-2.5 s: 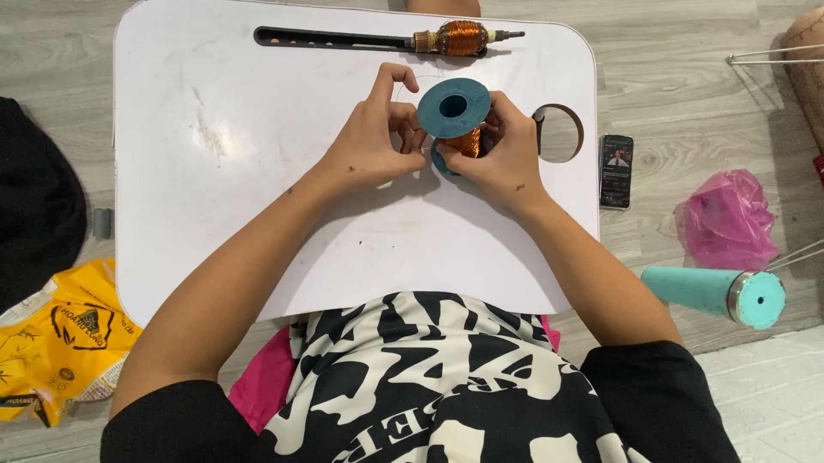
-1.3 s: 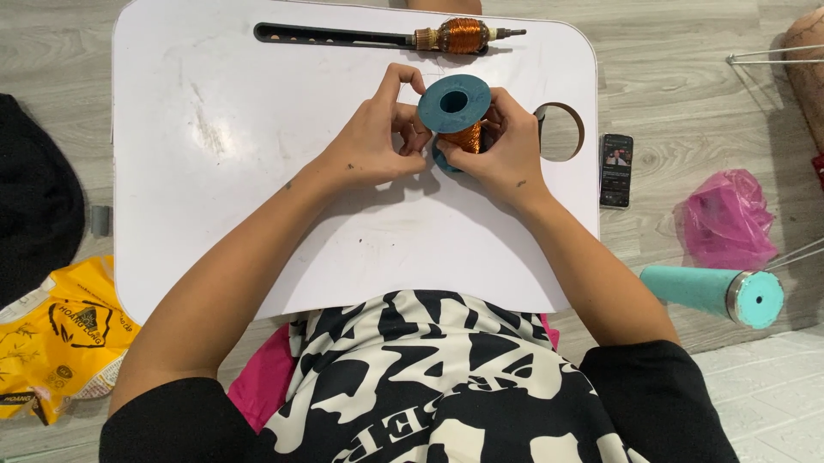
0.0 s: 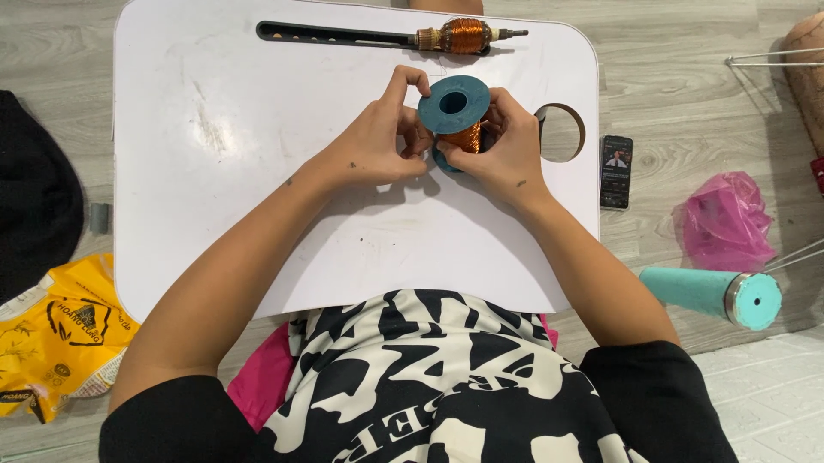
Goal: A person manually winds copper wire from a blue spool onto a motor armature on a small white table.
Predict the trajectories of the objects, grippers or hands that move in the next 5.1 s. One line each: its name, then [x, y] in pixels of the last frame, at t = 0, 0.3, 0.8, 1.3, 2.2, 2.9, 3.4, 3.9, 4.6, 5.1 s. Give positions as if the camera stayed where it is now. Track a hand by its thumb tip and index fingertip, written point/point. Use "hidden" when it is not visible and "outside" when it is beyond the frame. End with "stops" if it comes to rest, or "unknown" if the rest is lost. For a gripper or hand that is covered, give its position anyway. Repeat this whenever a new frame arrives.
blue spool of copper wire: [457, 125] [471, 114] [471, 114] [468, 115] [482, 111] [472, 120] [474, 120] [448, 121] [326, 71] [304, 146]
left hand: [419, 166]/[426, 94] [409, 163]/[421, 95] [430, 160]/[413, 84] [428, 145]/[407, 81] [423, 145]/[405, 78] [425, 152]/[411, 88] [434, 165]/[439, 98] [440, 148]/[458, 84] [320, 116]/[295, 40] [279, 118]/[296, 76]
right hand: [447, 152]/[460, 103] [453, 136]/[472, 97] [453, 137]/[472, 96] [450, 139]/[471, 95] [463, 133]/[485, 89] [451, 145]/[476, 98] [465, 150]/[483, 100] [445, 135]/[459, 94] [362, 112]/outside [320, 86]/[318, 88]

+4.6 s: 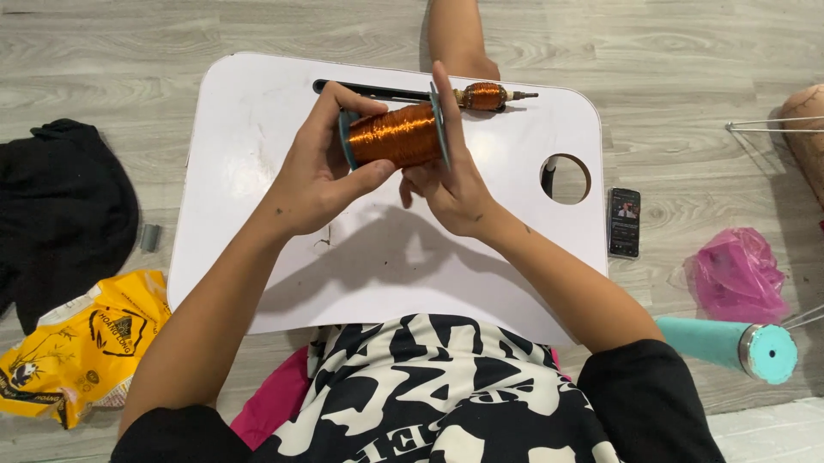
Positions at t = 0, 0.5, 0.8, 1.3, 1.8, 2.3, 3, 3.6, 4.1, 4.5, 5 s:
blue spool of copper wire: [394, 136] [365, 192] [386, 176] [386, 144] [397, 142] [399, 133] [404, 144] [376, 126] [350, 108] [279, 65] [181, 39]
left hand: [388, 170]/[377, 115] [351, 169]/[363, 137] [377, 163]/[365, 144] [386, 170]/[365, 121] [387, 172]/[370, 145] [406, 164]/[400, 121] [411, 176]/[414, 146] [396, 147]/[388, 136] [373, 128]/[362, 115] [307, 75]/[293, 67] [217, 36]/[185, 28]
right hand: [414, 167]/[443, 71] [379, 145]/[377, 146] [404, 129]/[406, 133] [410, 177]/[417, 180] [414, 177]/[418, 180] [426, 159]/[428, 164] [426, 156]/[432, 159] [513, 103]/[505, 78] [507, 106]/[506, 111] [512, 103]/[512, 106] [519, 101]/[516, 101]

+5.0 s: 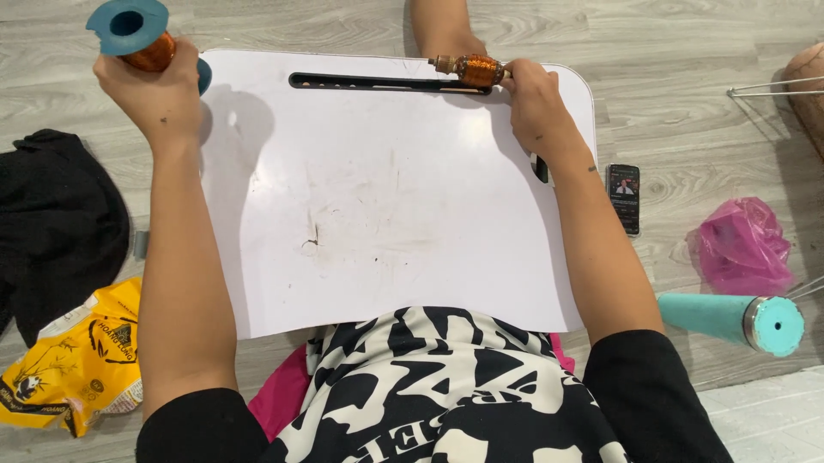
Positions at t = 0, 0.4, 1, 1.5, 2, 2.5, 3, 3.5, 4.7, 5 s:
blue spool of copper wire: [146, 44] [41, 58] [41, 60] [153, 64] [307, 120] [342, 136] [361, 142] [390, 160] [376, 131] [384, 160]
left hand: [183, 37]/[148, 32] [64, 45]/[31, 54] [67, 43]/[19, 48] [219, 73]/[194, 66] [338, 143]/[313, 141] [379, 141]/[363, 111] [370, 148]/[376, 72] [394, 172]/[405, 106] [380, 119]/[364, 96] [385, 148]/[380, 131]
right hand: [508, 82]/[506, 82] [513, 81]/[508, 82] [508, 85]/[508, 86] [514, 86]/[506, 47] [376, 171]/[373, 147] [421, 130]/[420, 131] [425, 130]/[432, 133] [437, 117]/[437, 118] [418, 159]/[410, 152] [431, 140]/[424, 140]

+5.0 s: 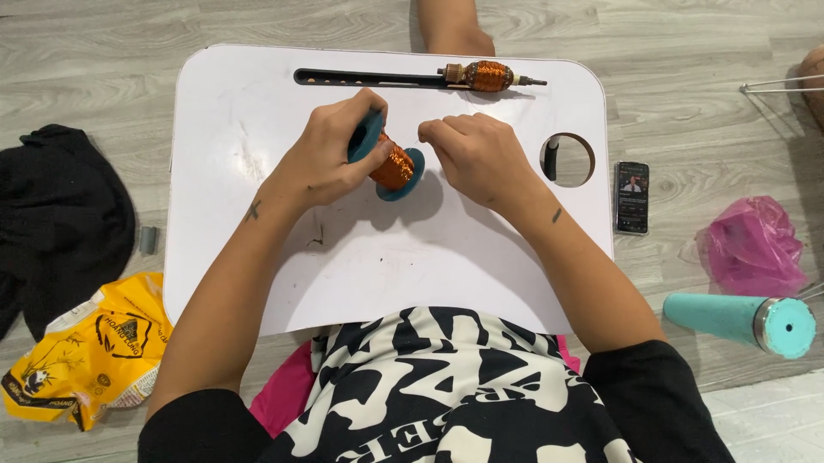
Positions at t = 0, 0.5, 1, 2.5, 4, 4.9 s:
blue spool of copper wire: [388, 158] [386, 166] [386, 109] [385, 123] [371, 140] [357, 125]
left hand: [389, 146]/[384, 129] [373, 138]/[387, 128] [373, 124]/[365, 108] [405, 152]/[396, 117] [402, 152]/[394, 146] [392, 134]/[377, 113]
right hand: [435, 138]/[428, 138] [430, 137]/[418, 143] [422, 151]/[415, 149] [431, 157]/[426, 119] [456, 156]/[463, 132] [460, 115]/[462, 101]

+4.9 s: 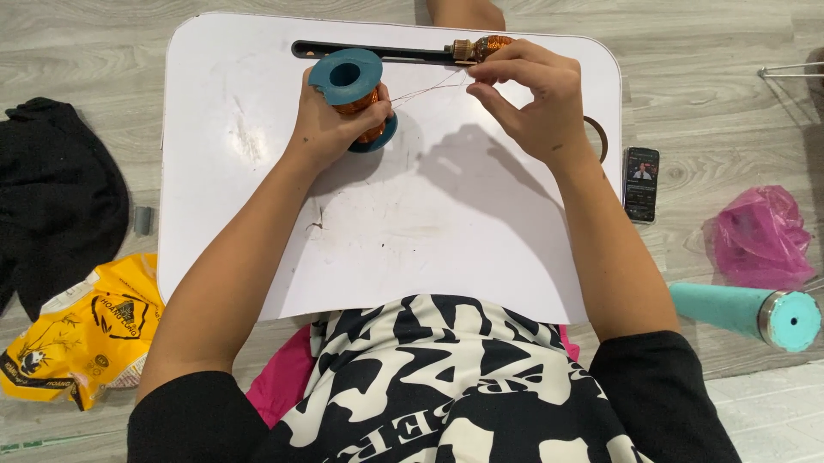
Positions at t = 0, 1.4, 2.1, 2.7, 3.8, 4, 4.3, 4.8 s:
blue spool of copper wire: [357, 99] [358, 102] [361, 106] [369, 112] stops
left hand: [393, 109]/[378, 86] [396, 113]/[382, 96] [397, 121]/[361, 76] [405, 123]/[385, 105] [399, 125]/[372, 86] [400, 126]/[376, 93] [404, 125]/[373, 82] [405, 125]/[381, 91]
right hand: [467, 89]/[471, 73] [468, 84]/[474, 93] [461, 112]/[474, 105] [494, 75]/[509, 110] [474, 109]/[492, 123] [473, 81]/[471, 81] [473, 71]/[458, 36] [492, 70]/[490, 103]

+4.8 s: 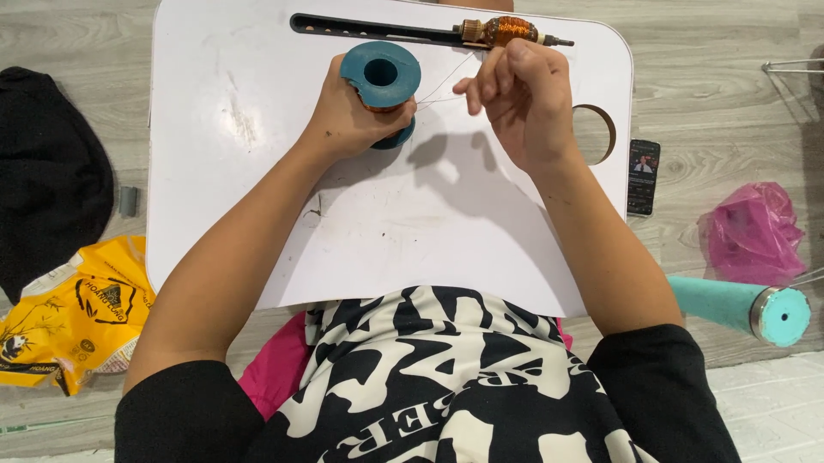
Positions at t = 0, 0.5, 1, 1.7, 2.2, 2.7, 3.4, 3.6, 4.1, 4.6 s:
blue spool of copper wire: [384, 93] [389, 92] [390, 94] [394, 101] [400, 109] [411, 117] [401, 99] [402, 98] [388, 91] [297, 54]
left hand: [415, 110]/[392, 72] [419, 109]/[395, 74] [420, 110]/[402, 95] [423, 117]/[408, 103] [425, 141]/[450, 90] [432, 156]/[455, 108] [427, 122]/[429, 106] [427, 122]/[433, 108] [408, 111]/[418, 99] [335, 74]/[322, 37]
right hand: [515, 54]/[510, 89] [495, 132]/[484, 144] [462, 105]/[454, 92] [474, 96]/[474, 101] [474, 95]/[466, 102] [475, 93]/[469, 104] [490, 72]/[472, 27] [513, 55]/[495, 71] [534, 51]/[542, 82] [506, 66]/[536, 111]

